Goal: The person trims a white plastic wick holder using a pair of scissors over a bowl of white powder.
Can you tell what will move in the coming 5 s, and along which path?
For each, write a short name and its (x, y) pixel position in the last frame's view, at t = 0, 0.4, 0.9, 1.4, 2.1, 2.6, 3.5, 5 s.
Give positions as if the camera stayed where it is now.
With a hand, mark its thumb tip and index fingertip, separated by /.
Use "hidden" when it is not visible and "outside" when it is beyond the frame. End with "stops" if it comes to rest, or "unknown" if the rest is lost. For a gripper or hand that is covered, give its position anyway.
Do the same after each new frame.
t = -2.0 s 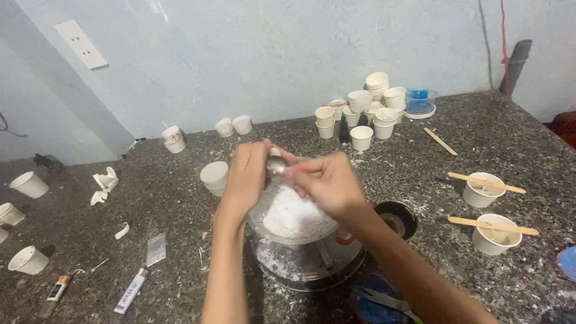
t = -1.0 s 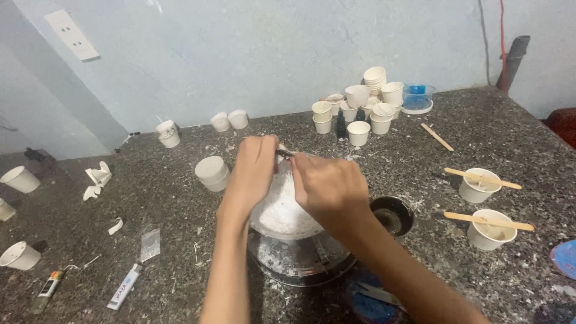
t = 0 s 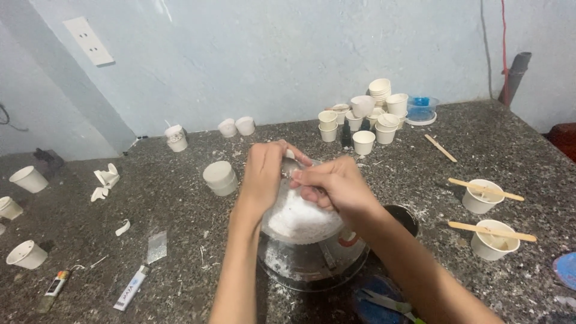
metal spoon: (290, 176) (280, 167) (302, 160) (311, 164) (311, 150) (308, 152) (300, 158) (312, 151)
left hand: (288, 147)/(312, 163) (275, 137)/(308, 149) (285, 139)/(305, 162) (280, 127)/(312, 152) (278, 126)/(307, 154) (282, 131)/(300, 166) (284, 134)/(302, 173) (290, 143)/(302, 152)
right hand: (297, 174)/(291, 186) (289, 172)/(283, 185) (310, 163)/(307, 178) (330, 179)/(326, 196) (332, 157)/(319, 153) (323, 163)/(317, 158) (317, 173)/(315, 167) (327, 163)/(323, 164)

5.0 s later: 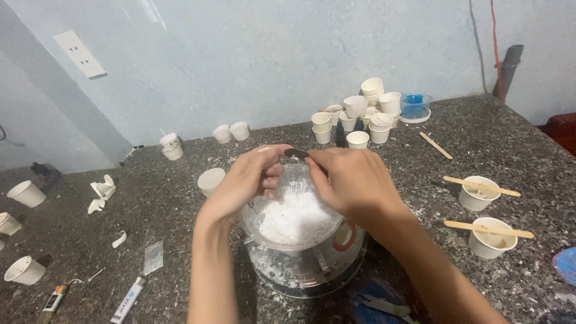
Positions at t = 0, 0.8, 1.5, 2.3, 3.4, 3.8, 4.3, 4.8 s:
small white round piece: hidden (278, 150) (279, 141) (286, 145) (287, 147) (286, 150) (288, 150) (291, 153)
left hand: (274, 147)/(289, 155) (274, 139)/(293, 163) (266, 136)/(289, 162) (273, 143)/(290, 166) (276, 140)/(290, 172) (277, 140)/(290, 169) (277, 140)/(289, 170) (282, 142)/(292, 172)
right hand: (312, 166)/(309, 167) (309, 160)/(306, 155) (300, 170)/(297, 162) (300, 168)/(298, 162) (306, 168)/(301, 164) stops

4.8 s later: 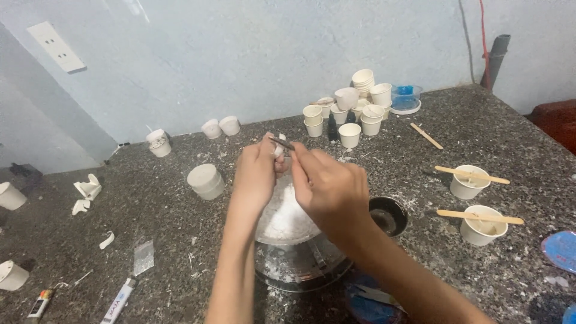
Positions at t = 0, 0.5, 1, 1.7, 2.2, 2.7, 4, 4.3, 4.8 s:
small white round piece: (280, 146) (275, 142) (266, 138) (269, 159) (275, 154) (273, 148) stops
metal spoon: (284, 143) (294, 134) (280, 149) (307, 136) (297, 145) (292, 145) (291, 140) stops
left hand: (270, 134)/(281, 165) (265, 132)/(279, 164) (254, 129)/(275, 158) (287, 166)/(281, 151) (278, 150)/(278, 155) (271, 142)/(279, 148) (270, 140)/(281, 147) (272, 138)/(285, 143) (273, 139)/(284, 142)
right hand: (298, 156)/(292, 153) (309, 148)/(303, 146) (296, 163)/(291, 158) (324, 148)/(318, 150) (315, 152)/(304, 142) (310, 149)/(299, 142) (308, 149)/(299, 144) (313, 147)/(302, 141) (312, 147)/(301, 142)

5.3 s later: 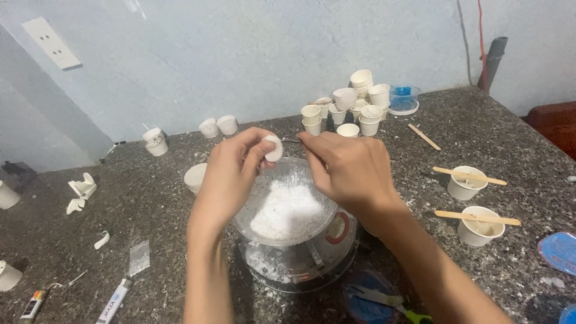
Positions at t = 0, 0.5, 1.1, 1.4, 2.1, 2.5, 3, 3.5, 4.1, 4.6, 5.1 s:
small white round piece: (274, 148) (275, 148) (267, 140) (268, 140) (277, 141) (263, 152) (256, 171) (262, 169) (251, 174) (257, 179) (251, 176)
metal spoon: (292, 140) (294, 138) (297, 134) (297, 132) (297, 134) (355, 154) (292, 192) (353, 179) (358, 224) stops
green-handled scissors: (396, 303) (396, 303) (396, 303) (396, 303) (396, 303) (396, 303) (396, 303) (396, 303) (396, 303) (382, 291) (398, 275)
left hand: (269, 139)/(280, 145) (274, 138)/(284, 143) (263, 133)/(275, 136) (265, 130)/(275, 136) (274, 129)/(281, 141) (263, 146)/(264, 158) (255, 167)/(255, 171) (263, 174)/(262, 180) (252, 168)/(252, 188) (256, 172)/(256, 185) (250, 171)/(255, 185)
right hand: (310, 146)/(299, 143) (313, 145)/(299, 139) (313, 146)/(304, 138) (309, 140)/(300, 134) (305, 141)/(303, 149) (355, 165)/(341, 164) (323, 191)/(304, 189) (386, 180)/(373, 174) (410, 247)/(403, 242) (405, 306)/(409, 290) (436, 303)/(433, 301)

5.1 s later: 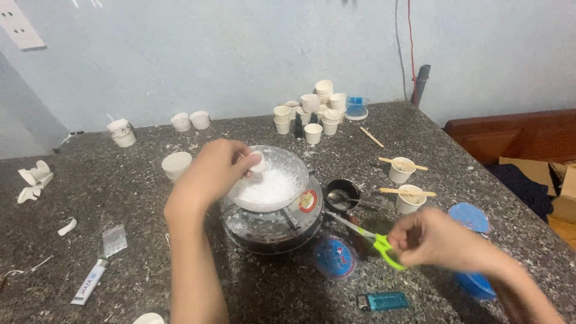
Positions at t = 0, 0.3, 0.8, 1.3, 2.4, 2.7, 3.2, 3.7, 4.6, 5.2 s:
small white round piece: (257, 162) (258, 159) (242, 132) (241, 128) (241, 124) (241, 127) (233, 128) (236, 132) (241, 132) (233, 129)
green-handled scissors: (373, 238) (357, 173) (304, 112) (278, 118) (288, 128) (285, 129) (281, 135) (286, 136) (284, 137) (280, 137)
left hand: (259, 157)/(258, 170) (261, 155)/(258, 158) (245, 131)/(243, 133) (245, 128)/(242, 124) (244, 130)/(252, 127) (245, 125)/(252, 119) (235, 123)/(245, 126) (240, 126)/(251, 132) (249, 128)/(247, 150) (236, 128)/(228, 145)
right hand: (397, 264)/(395, 262) (367, 192)/(367, 201) (315, 151)/(315, 145) (293, 145)/(292, 131) (304, 153)/(320, 144) (302, 153)/(319, 144) (294, 154)/(316, 154) (299, 158)/(323, 155) (301, 162)/(324, 157) (293, 159)/(321, 157)

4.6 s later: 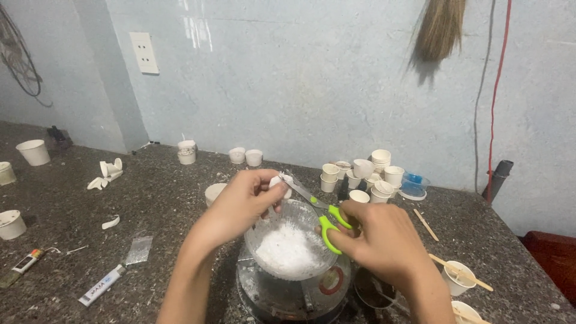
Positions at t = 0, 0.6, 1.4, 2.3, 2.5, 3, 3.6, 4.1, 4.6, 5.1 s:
left hand: (290, 185)/(281, 207) (278, 181)/(264, 196) (278, 177)/(284, 195) (284, 180)/(290, 193) (285, 183)/(295, 195) (286, 173)/(292, 192) (292, 178)/(301, 178) (298, 175)/(299, 171) (299, 175)/(298, 173) (302, 181)/(292, 165)
right hand: (336, 234)/(363, 238) (327, 228)/(360, 236) (322, 230)/(353, 239) (317, 229)/(361, 236) (328, 235)/(359, 239) (319, 229)/(355, 240) (322, 226)/(358, 236) (319, 223)/(357, 233) (314, 226)/(356, 236) (327, 230)/(357, 235)

